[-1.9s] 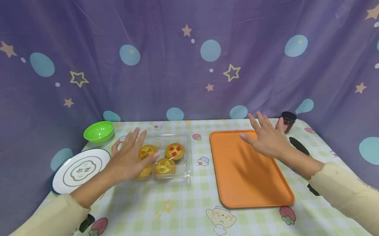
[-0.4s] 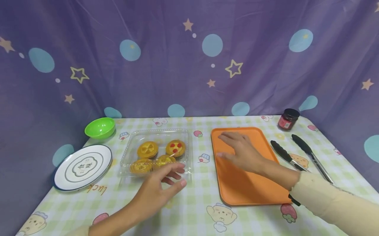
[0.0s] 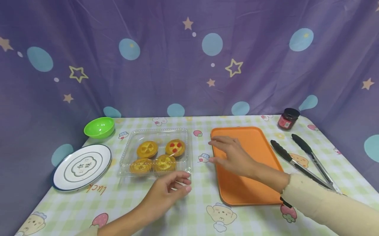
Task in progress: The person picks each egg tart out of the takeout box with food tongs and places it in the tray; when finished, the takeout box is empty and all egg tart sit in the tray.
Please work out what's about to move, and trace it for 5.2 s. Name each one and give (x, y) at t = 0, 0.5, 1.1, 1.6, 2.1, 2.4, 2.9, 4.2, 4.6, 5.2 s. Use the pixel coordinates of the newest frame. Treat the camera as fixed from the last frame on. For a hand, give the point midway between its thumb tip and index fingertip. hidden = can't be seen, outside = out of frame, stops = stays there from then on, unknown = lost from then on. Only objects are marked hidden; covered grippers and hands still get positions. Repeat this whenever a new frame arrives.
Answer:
left hand: (187, 182) (188, 187) (185, 182) (183, 175) stops
right hand: (204, 151) (198, 156) (190, 164) (187, 167) (187, 167) (186, 167) (187, 167) (186, 171) (186, 170) (182, 144)

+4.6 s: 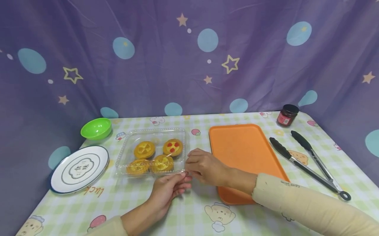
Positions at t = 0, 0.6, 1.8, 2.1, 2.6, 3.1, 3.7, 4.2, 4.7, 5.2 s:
clear plastic hinged takeout box: (153, 152) (153, 149) (154, 140) (154, 138) (155, 137) (157, 138) (157, 140) stops
right hand: (183, 171) (178, 144) (176, 92) (178, 88) (178, 84) (178, 89) (180, 98) (183, 97) (204, 104) (232, 113)

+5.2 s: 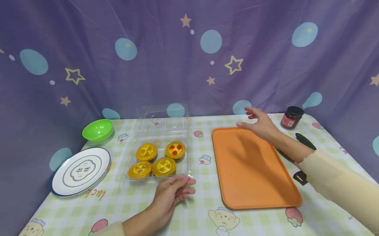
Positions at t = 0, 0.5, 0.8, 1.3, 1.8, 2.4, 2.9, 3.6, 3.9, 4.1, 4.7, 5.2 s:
black and steel food tongs: (306, 146) (306, 146) (306, 146) (306, 146) (315, 164) (311, 150) (294, 148) (274, 144) (269, 146) (263, 147) (236, 144) (220, 142)
left hand: (186, 176) (185, 176) (185, 176) (185, 176) (185, 176) (185, 180) (155, 169) (111, 161) (118, 164) stops
right hand: (236, 115) (274, 130) (290, 140) (307, 156) (306, 158) (302, 145) (285, 143) (265, 140) (259, 142) (253, 142) (228, 142) (212, 141)

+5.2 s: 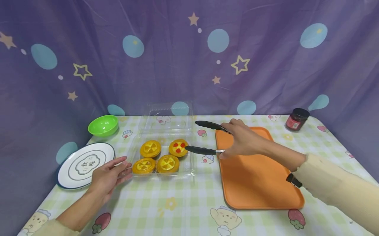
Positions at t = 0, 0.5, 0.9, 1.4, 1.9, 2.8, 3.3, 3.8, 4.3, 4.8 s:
black and steel food tongs: (225, 142) (214, 140) (207, 142) (201, 144) (199, 144) (197, 147) (198, 145) (202, 133) (221, 131) (250, 132)
egg tart with red berries: (178, 147) (178, 147) (178, 147) (178, 147) (179, 148) (178, 149) (178, 146) (181, 132) (199, 129) (228, 126)
right hand: (216, 141) (206, 140) (198, 145) (195, 149) (192, 149) (189, 151) (192, 147) (195, 139) (213, 132) (240, 132)

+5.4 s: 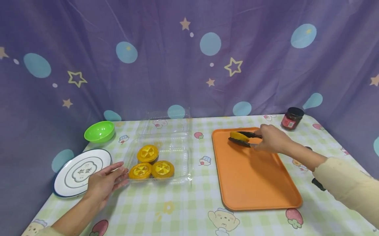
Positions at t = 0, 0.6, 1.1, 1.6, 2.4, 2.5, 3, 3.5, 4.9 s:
black and steel food tongs: (258, 140) (257, 142) (253, 143) (250, 139) (224, 136) (220, 137) (206, 148) (196, 151) (191, 159)
egg tart with red berries: (239, 137) (239, 139) (237, 144) stops
right hand: (249, 141) (249, 148) (246, 146) (242, 140) (217, 137) (213, 138) (197, 148) (188, 152) (183, 159)

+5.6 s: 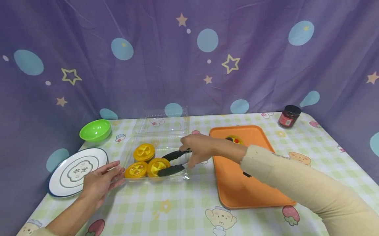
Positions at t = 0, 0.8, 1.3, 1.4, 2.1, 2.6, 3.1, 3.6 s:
black and steel food tongs: (189, 157) (198, 144) (213, 135) (216, 135) (262, 132) (283, 132) (289, 142) (287, 145)
egg tart with yellow fruit: (159, 168) (164, 152) (177, 141) (181, 140) (225, 130) (246, 127) (255, 139) (254, 139)
right hand: (180, 158) (189, 144) (204, 136) (208, 135) (253, 133) (275, 132) (282, 143) (281, 146)

